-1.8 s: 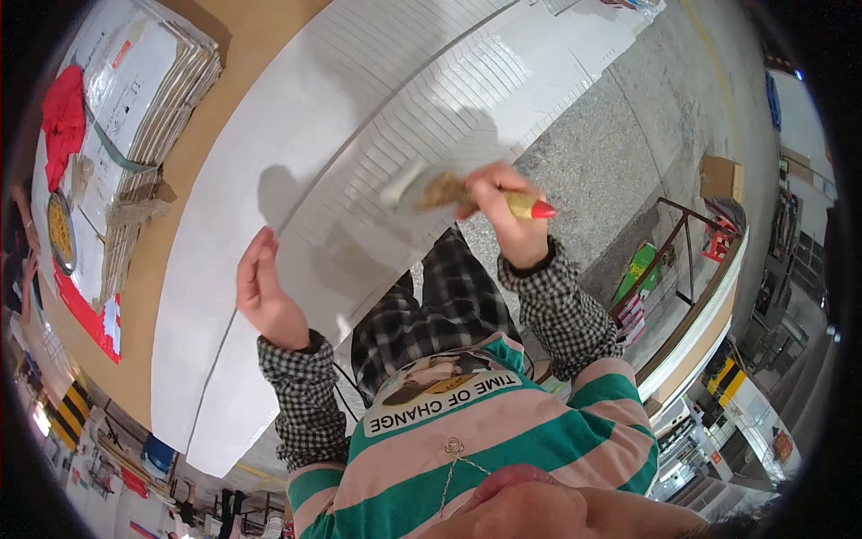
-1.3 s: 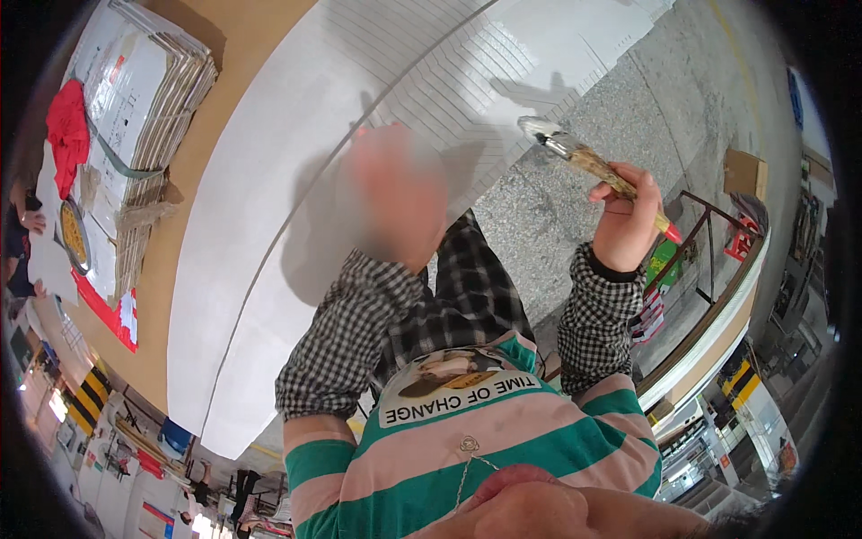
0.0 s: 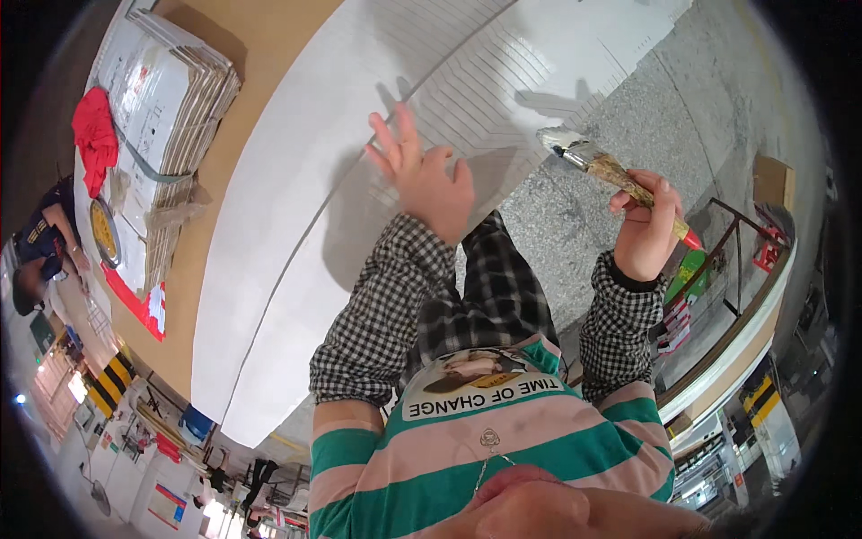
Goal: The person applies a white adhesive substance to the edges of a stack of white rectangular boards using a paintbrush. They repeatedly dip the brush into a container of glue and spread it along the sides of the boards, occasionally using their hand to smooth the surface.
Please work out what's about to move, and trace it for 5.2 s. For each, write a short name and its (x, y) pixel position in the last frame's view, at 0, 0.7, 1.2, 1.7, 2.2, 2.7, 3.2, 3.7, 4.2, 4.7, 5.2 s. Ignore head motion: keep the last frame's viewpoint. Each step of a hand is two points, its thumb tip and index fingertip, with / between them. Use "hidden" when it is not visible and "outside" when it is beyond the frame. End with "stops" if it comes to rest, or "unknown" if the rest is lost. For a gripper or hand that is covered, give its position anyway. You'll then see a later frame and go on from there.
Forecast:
paintbrush with red-tipped wooden handle: (618, 178) (623, 178) (613, 178) (626, 177) (619, 156) (625, 170) (618, 190) stops
left hand: (456, 163)/(450, 167) (442, 163)/(437, 169) (455, 167)/(457, 137) (469, 178)/(469, 159) (482, 145)/(464, 110) (466, 188)/(456, 162) (468, 184)/(462, 149) (456, 185)/(447, 159) (463, 186)/(448, 160) (433, 169)/(426, 155) (438, 158)/(437, 161)
right hand: (666, 186)/(639, 175) (669, 186)/(644, 175) (661, 186)/(638, 176) (674, 186)/(649, 174) (661, 160)/(634, 150) (664, 180)/(642, 163) (668, 198)/(643, 189) (668, 193)/(646, 183) stops

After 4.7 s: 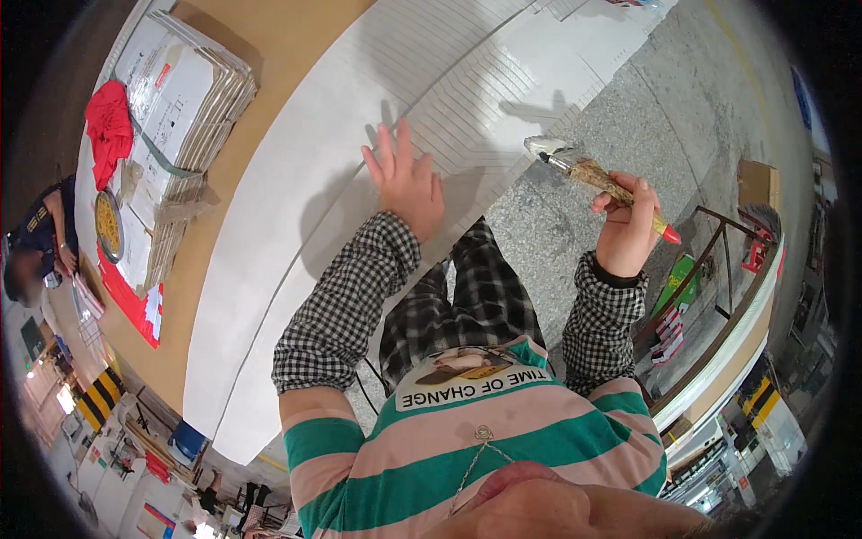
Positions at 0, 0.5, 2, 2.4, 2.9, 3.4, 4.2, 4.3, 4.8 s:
paintbrush with red-tipped wooden handle: (602, 182) (603, 184) (663, 129) (615, 122) (503, 173) (503, 184) (479, 143) (457, 159) (434, 187)
right hand: (644, 184)/(622, 178) (647, 186)/(624, 180) (700, 125)/(679, 117) (661, 116)/(635, 116) (506, 193)/(512, 178) (512, 191)/(510, 188) (491, 151)/(493, 141) (471, 172)/(470, 163) (447, 195)/(445, 183)

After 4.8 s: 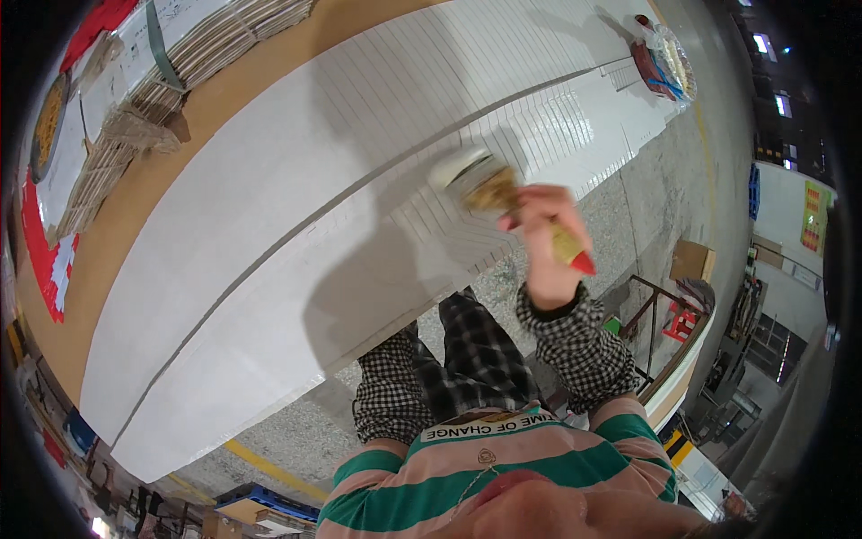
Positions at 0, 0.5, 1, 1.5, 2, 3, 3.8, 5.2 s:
paintbrush with red-tipped wooden handle: (508, 202) (455, 238) (562, 186) (712, 119) (686, 75) (713, 98) (688, 31) outside
right hand: (520, 215)/(523, 202) (470, 249)/(466, 247) (568, 202)/(561, 203) (725, 129)/(722, 115) (698, 75)/(693, 75) (729, 105)/(723, 103) (730, 45)/(713, 34) outside

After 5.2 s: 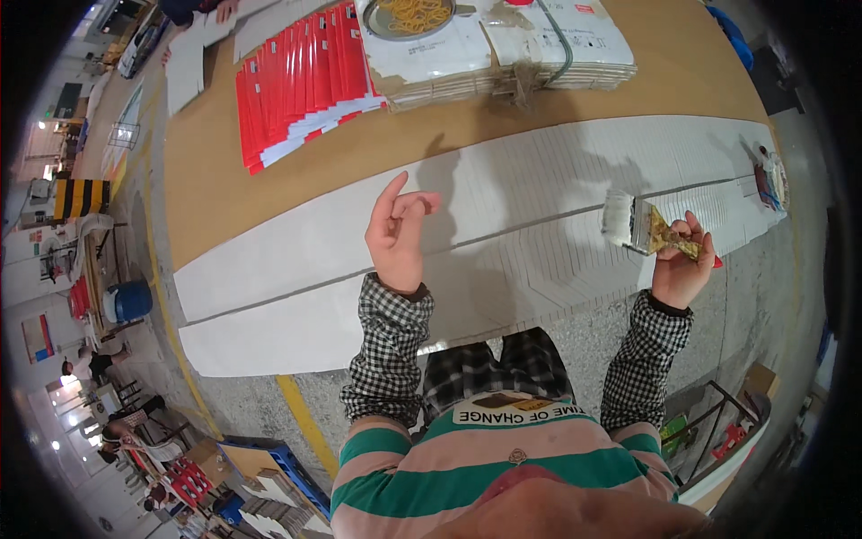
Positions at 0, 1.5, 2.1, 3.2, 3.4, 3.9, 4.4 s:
paintbrush with red-tipped wooden handle: (661, 236) (658, 335) (631, 336) (639, 343) (623, 336) (571, 355) (530, 357)
left hand: (414, 205)/(406, 176) (636, 299)/(653, 277) (577, 309)/(587, 290) (579, 332)/(590, 314) (554, 348)/(559, 333) (435, 337)/(420, 318) (441, 319)/(433, 302)
right hand: (708, 238)/(686, 214) (650, 321)/(655, 320) (626, 327)/(629, 327) (637, 332)/(637, 325) (621, 333)/(623, 324) (556, 341)/(559, 336) (520, 341)/(524, 338)

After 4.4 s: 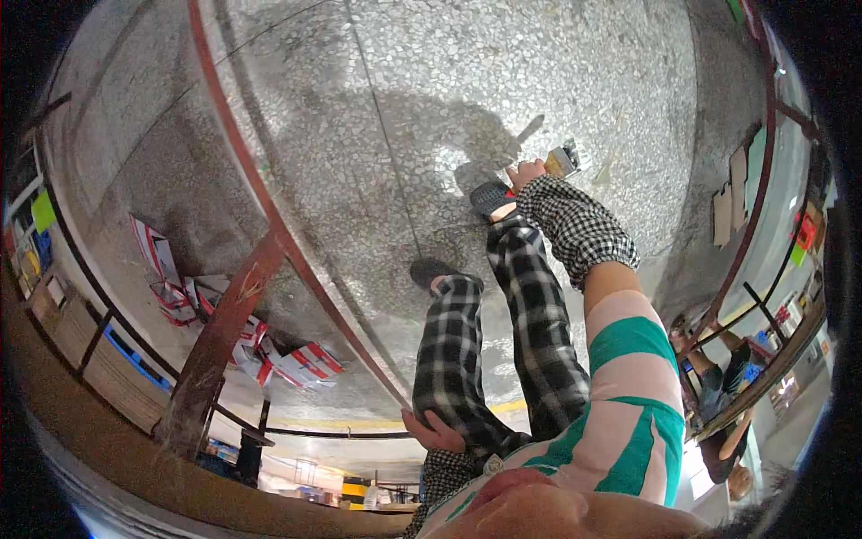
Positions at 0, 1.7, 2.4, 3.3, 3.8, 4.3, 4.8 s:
paintbrush with red-tipped wooden handle: (545, 170) hidden hidden outside hidden hidden hidden
left hand: (426, 413)/(404, 411) (357, 532)/(348, 513) (332, 535)/(325, 521) (313, 536)/(307, 520) (303, 538)/(298, 525) outside/(279, 529) outside/(274, 526)

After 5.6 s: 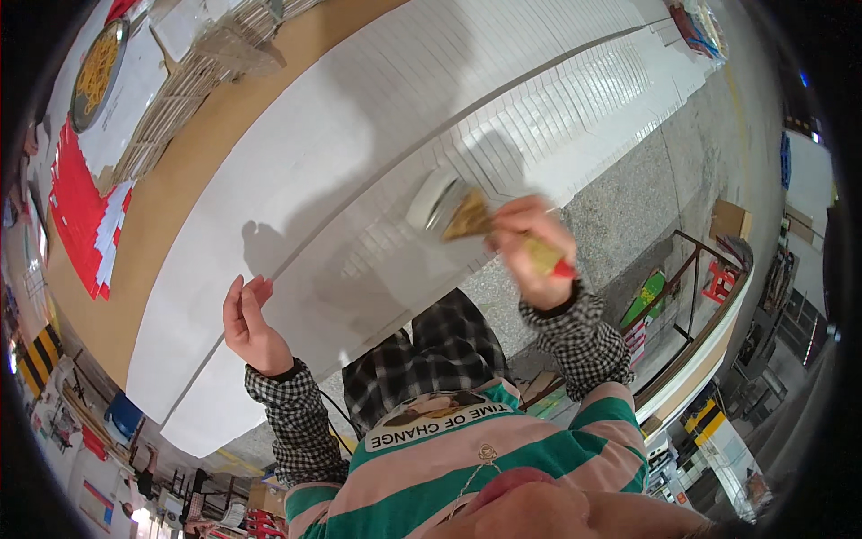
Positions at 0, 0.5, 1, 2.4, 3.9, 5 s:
paintbrush with red-tipped wooden handle: (490, 225) (453, 248) (454, 240) (554, 213) (478, 273) (533, 258)
left hand: (243, 293)/(242, 277) (233, 305)/(233, 289) (226, 312)/(227, 295) (244, 297)/(236, 277) (222, 324)/(216, 302) unknown
right hand: (509, 231)/(506, 219) (483, 244)/(484, 233) (470, 249)/(471, 239) (569, 225)/(569, 225) (504, 263)/(505, 260) (543, 268)/(545, 267)

